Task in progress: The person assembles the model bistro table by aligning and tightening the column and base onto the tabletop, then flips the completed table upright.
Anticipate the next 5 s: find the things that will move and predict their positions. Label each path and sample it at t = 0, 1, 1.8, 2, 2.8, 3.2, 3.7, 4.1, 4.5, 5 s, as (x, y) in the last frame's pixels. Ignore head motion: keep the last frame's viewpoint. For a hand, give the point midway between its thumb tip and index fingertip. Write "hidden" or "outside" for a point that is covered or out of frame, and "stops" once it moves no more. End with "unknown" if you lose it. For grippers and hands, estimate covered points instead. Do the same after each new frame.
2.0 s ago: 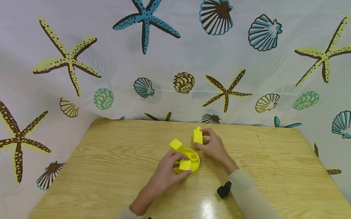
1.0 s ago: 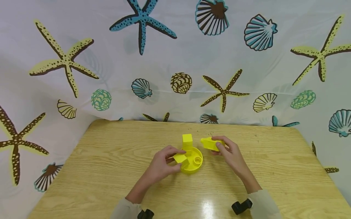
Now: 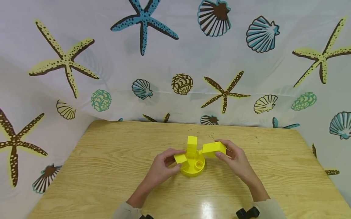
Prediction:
yellow square table leg: (213, 149) (205, 157) (203, 161) (203, 161) (202, 161) (199, 162) (199, 162) (198, 160) stops
right hand: (202, 144) (194, 149) (192, 153) (194, 153) (193, 154) (187, 154) (189, 153) (189, 153) (186, 150) (188, 149)

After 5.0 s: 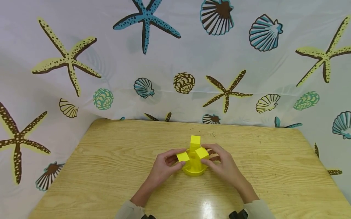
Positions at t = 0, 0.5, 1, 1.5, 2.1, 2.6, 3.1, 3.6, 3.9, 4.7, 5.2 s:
yellow round tabletop with legs: (194, 164) (194, 163) (194, 164) (194, 163) (194, 164) (194, 163) (194, 164) (194, 163) (194, 162) (195, 161) (195, 155)
yellow square table leg: (201, 157) (204, 157) (205, 158) (206, 160) (205, 161) (205, 161) (205, 161) (205, 161) (205, 161) (205, 156) (204, 142)
right hand: (190, 148) (193, 149) (195, 151) (194, 153) (191, 155) (192, 155) (191, 155) (189, 156) (190, 156) (190, 154) (193, 150)

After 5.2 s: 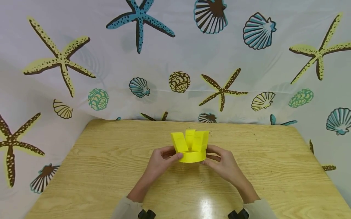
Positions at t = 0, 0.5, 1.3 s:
yellow square table leg: (200, 141) (203, 133) hidden

